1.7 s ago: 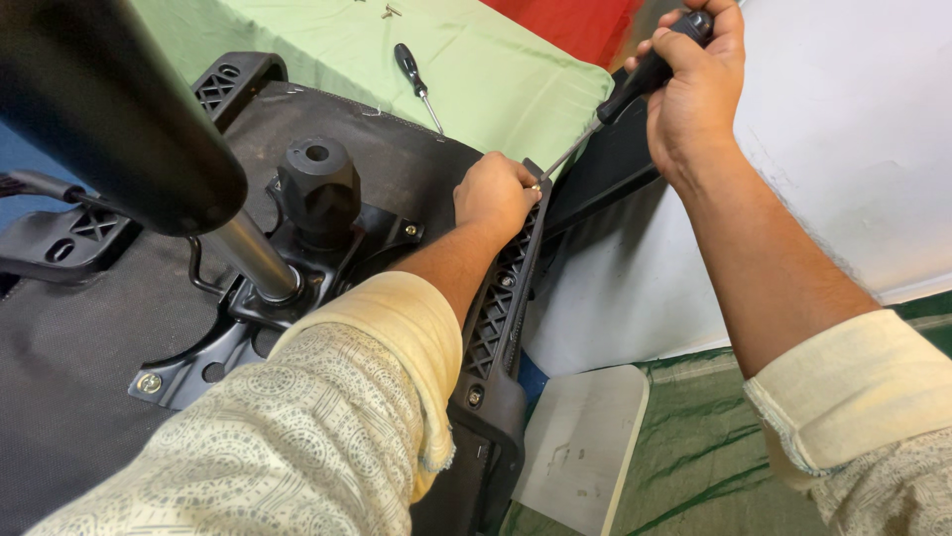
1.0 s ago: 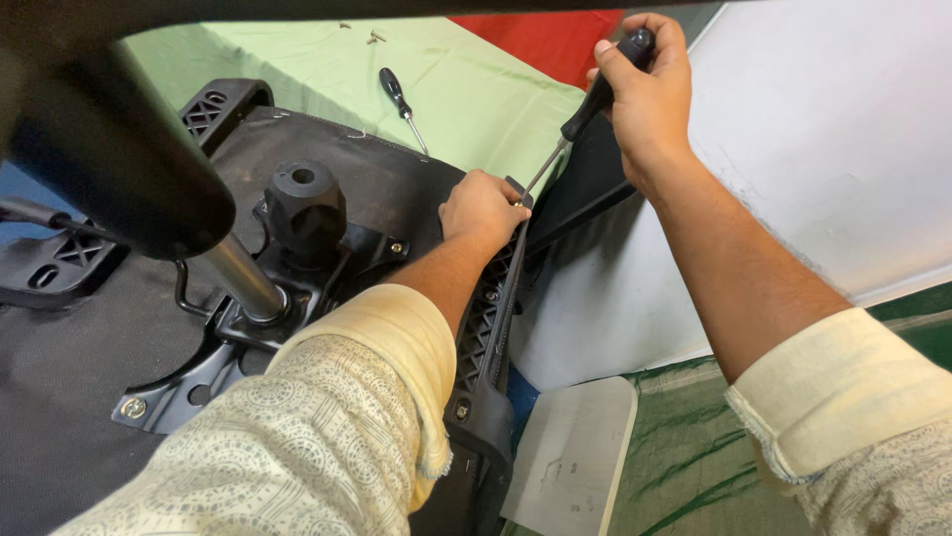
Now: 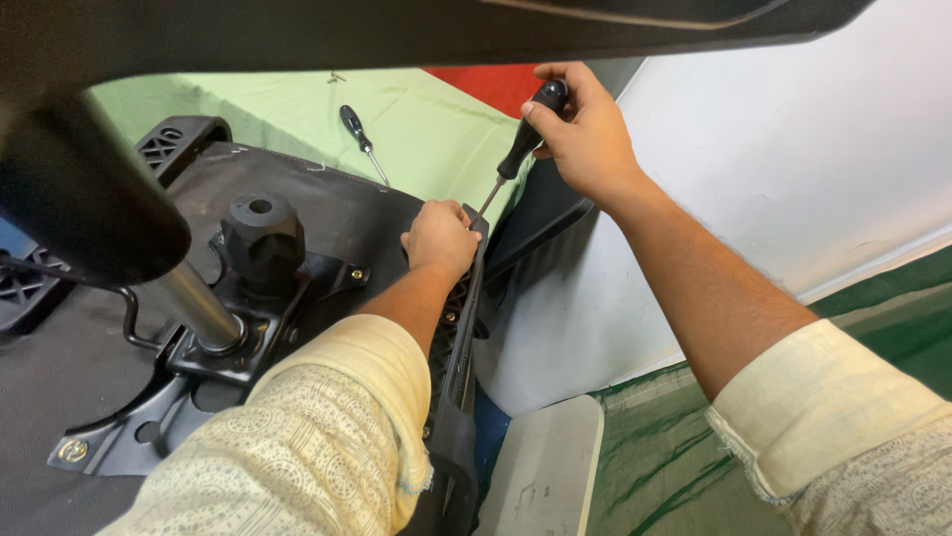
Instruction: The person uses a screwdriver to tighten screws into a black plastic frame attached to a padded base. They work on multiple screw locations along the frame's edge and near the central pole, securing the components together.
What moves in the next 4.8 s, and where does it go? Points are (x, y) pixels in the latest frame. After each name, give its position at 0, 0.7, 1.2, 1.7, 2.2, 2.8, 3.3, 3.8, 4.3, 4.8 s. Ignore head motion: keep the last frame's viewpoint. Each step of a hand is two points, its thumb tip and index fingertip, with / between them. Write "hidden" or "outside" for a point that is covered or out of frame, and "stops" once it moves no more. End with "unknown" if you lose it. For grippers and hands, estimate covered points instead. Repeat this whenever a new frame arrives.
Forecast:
right hand: (527, 107)/(537, 79) (518, 119)/(528, 74) (503, 122)/(524, 92) (491, 114)/(524, 90) (521, 116)/(529, 87) (504, 116)/(528, 83) (516, 112)/(520, 93) (521, 122)/(539, 108) (509, 120)/(533, 111) (503, 117)/(529, 119)

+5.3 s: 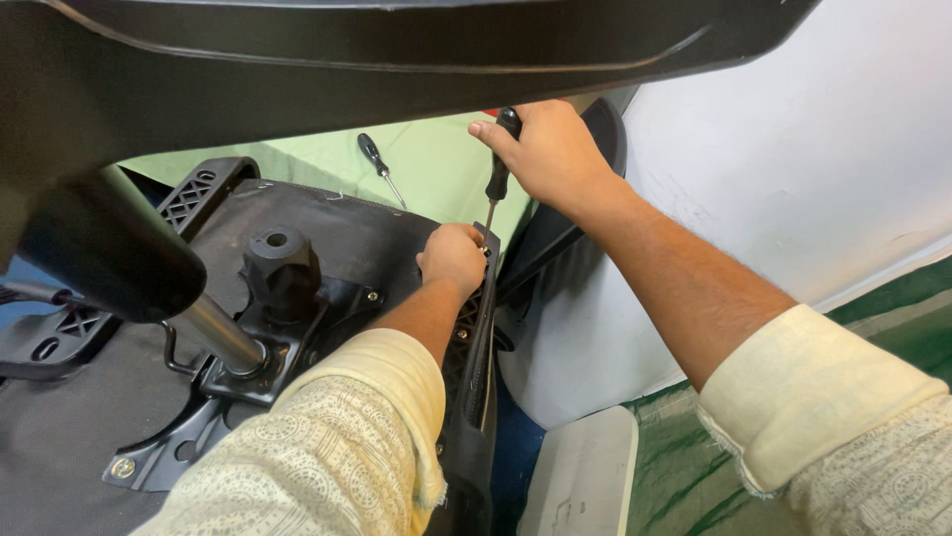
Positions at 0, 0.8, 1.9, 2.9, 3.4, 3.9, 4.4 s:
large black-handled screwdriver: (498, 180) (503, 183) (519, 179) (502, 189) stops
left hand: (476, 252)/(484, 243) (481, 256)/(476, 257) (494, 287)/(478, 251) (504, 288)/(470, 245) (500, 287)/(475, 251) (502, 287)/(478, 250) (485, 283)/(478, 250)
right hand: (477, 127)/(501, 126) (508, 123)/(499, 118) (519, 121)/(509, 95) (482, 148)/(495, 123) (490, 145)/(499, 115) (497, 146)/(495, 123) (506, 131)/(489, 120)

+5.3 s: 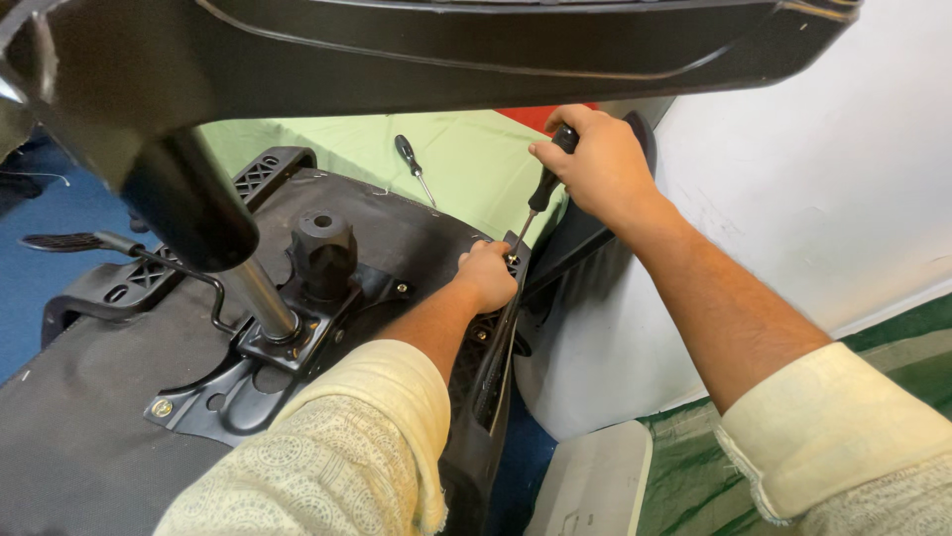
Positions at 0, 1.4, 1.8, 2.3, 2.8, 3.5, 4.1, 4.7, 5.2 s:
left hand: (505, 279)/(509, 247) (507, 277)/(513, 251) (506, 279)/(516, 253) (507, 278)/(513, 254) (500, 278)/(510, 250) (569, 199)/(553, 162) (556, 193)/(556, 164) (559, 203)/(549, 171) (569, 206)/(555, 182)
right hand: (536, 150)/(554, 135) (528, 123)/(533, 126) (526, 134)/(536, 132) (520, 149)/(520, 122) (532, 130)/(532, 95) (544, 145)/(566, 142) (554, 153)/(545, 109) (544, 150)/(552, 116) (530, 158)/(565, 150)

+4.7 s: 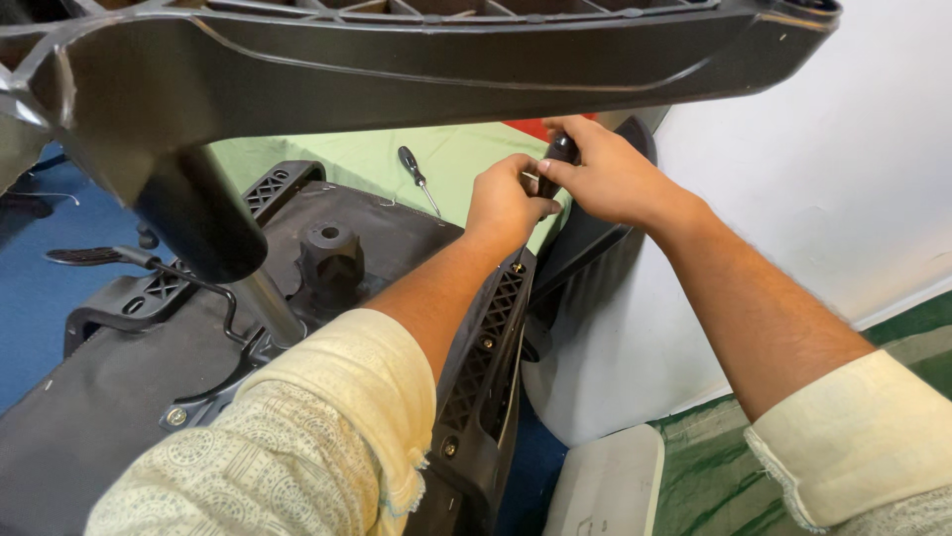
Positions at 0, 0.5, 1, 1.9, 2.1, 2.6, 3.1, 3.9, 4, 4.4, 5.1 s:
left hand: (558, 210)/(545, 178) (567, 212)/(552, 189) (546, 203)/(544, 174) (553, 217)/(545, 190) (548, 215)/(545, 186) (547, 213)/(543, 189) (551, 218)/(532, 196) (551, 218)/(529, 196) (550, 218)/(528, 198) (550, 218)/(528, 199) (539, 206)/(538, 193)
right hand: (539, 159)/(545, 126) (526, 167)/(560, 158) (533, 166)/(552, 134) (522, 170)/(559, 154) (526, 159)/(549, 124) (545, 172)/(534, 143) (560, 179)/(534, 157) (557, 173)/(529, 152) (556, 173)/(530, 153) (555, 171)/(526, 151) (527, 162)/(516, 121)

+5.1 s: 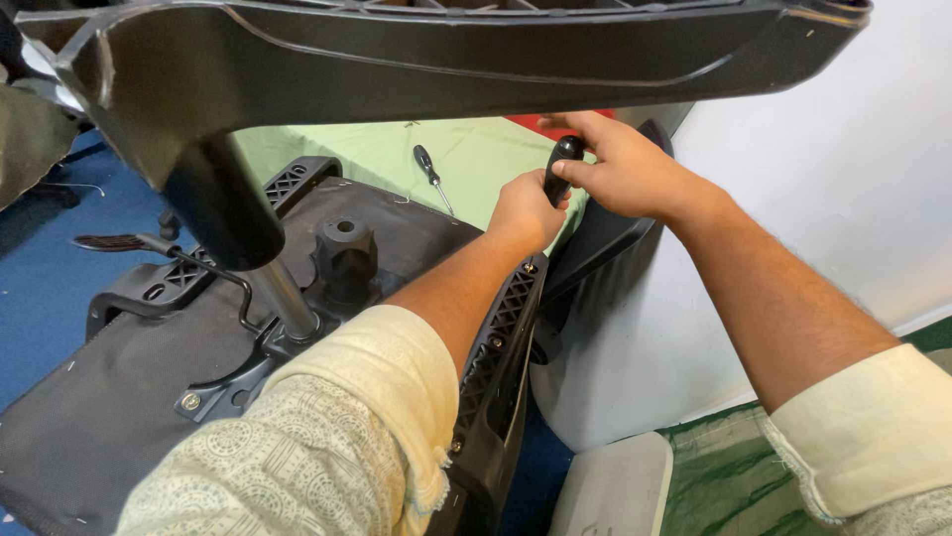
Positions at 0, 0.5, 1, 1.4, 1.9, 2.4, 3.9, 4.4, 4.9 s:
left hand: (561, 209)/(560, 197) (568, 217)/(555, 191) (563, 218)/(548, 192) (545, 214)/(545, 197) (560, 225)/(543, 199) (570, 219)/(566, 191) (574, 223)/(571, 197) (573, 219)/(571, 200) (575, 213)/(573, 198)
right hand: (551, 166)/(543, 124) (545, 165)/(559, 160) (541, 173)/(553, 149) (539, 174)/(545, 129) (534, 180)/(570, 169) (540, 171)/(559, 139) (562, 172)/(572, 182) (541, 156)/(560, 146) (548, 160)/(560, 156)

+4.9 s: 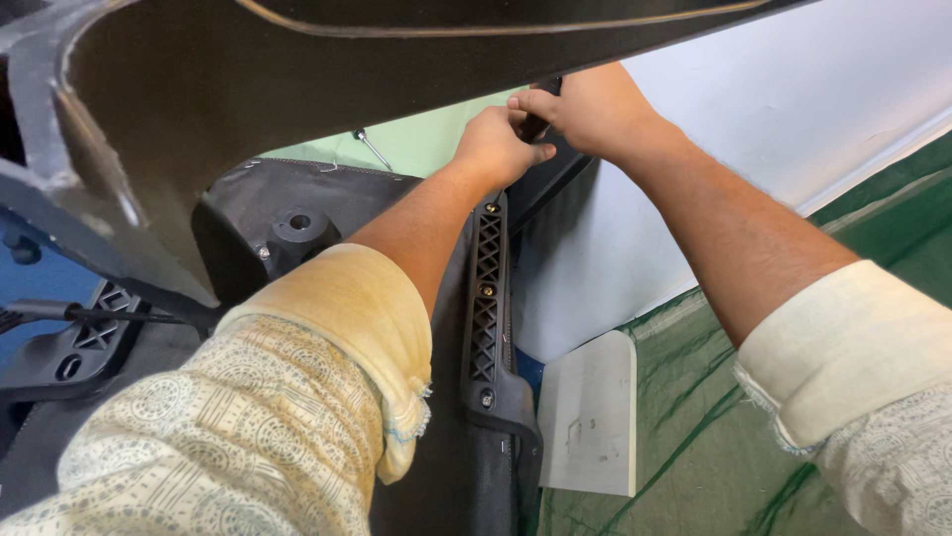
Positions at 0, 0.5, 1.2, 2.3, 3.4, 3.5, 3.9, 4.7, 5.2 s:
large black-handled screwdriver: (528, 134) (521, 137) (519, 134) (514, 131) (516, 132) (517, 130) (517, 132) (511, 131) (505, 126)
left hand: (547, 153)/(539, 139) (527, 161)/(531, 138) (523, 151)/(528, 124) (521, 156)/(520, 129) (525, 154)/(522, 126) (532, 156)/(518, 134) (521, 152)/(515, 130) (512, 145)/(515, 122) (514, 149)/(509, 121)
right hand: (524, 101)/(530, 95) (522, 109)/(538, 110) (522, 111)/(535, 118) (504, 98)/(521, 81) (511, 100)/(517, 101) (507, 94)/(519, 96) (519, 102)/(514, 77) (509, 100)/(506, 80) (511, 96)/(527, 103)

